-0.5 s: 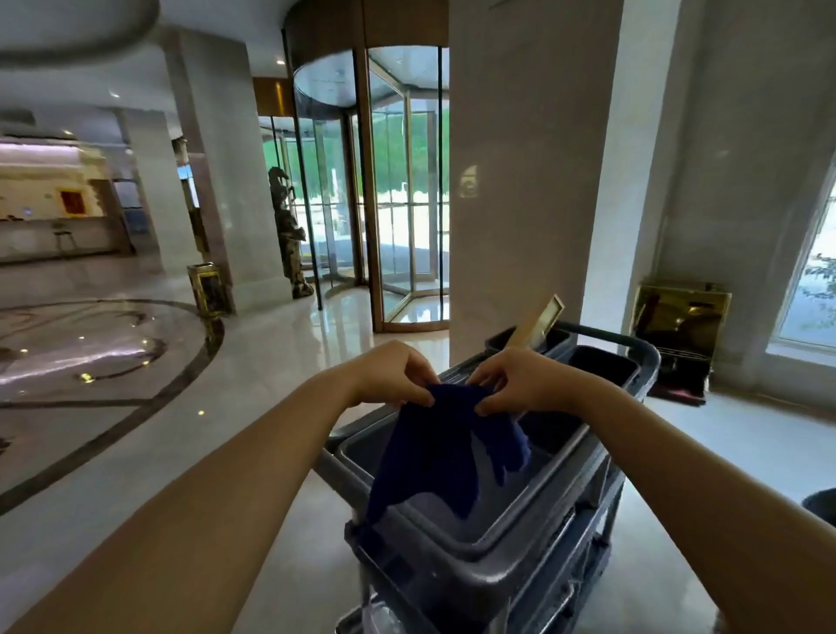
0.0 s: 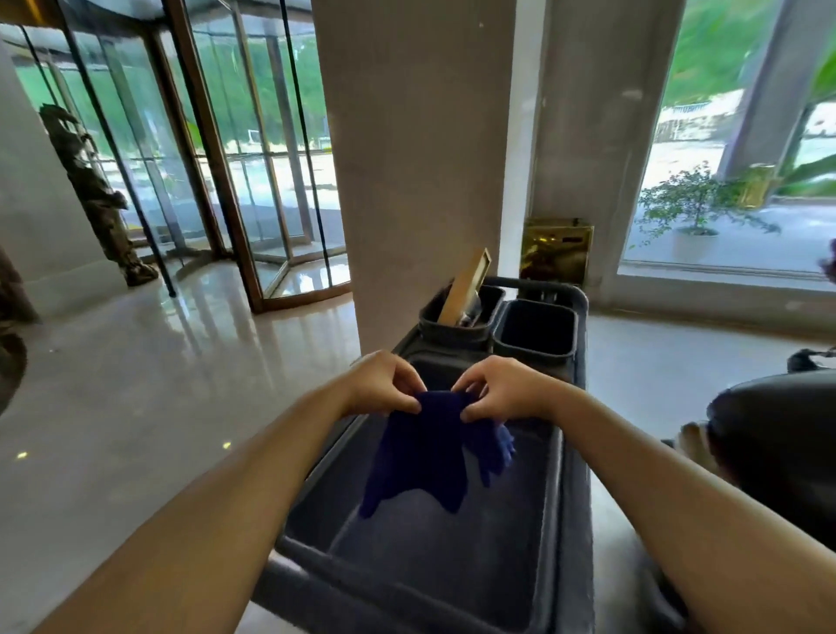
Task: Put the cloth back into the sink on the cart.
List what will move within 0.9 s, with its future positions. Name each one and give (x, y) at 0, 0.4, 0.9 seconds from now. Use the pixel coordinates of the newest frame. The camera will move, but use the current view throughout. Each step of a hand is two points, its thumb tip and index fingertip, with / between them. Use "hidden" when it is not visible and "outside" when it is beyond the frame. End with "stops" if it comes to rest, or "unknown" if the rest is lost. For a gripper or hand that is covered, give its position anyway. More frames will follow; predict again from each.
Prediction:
dark blue cloth: (434, 447) (418, 476) (439, 517)
left hand: (422, 404)/(432, 401) (414, 445)/(423, 441) (426, 482)/(432, 474)
right hand: (458, 416)/(446, 398) (445, 465)/(445, 449) (468, 504)/(473, 486)

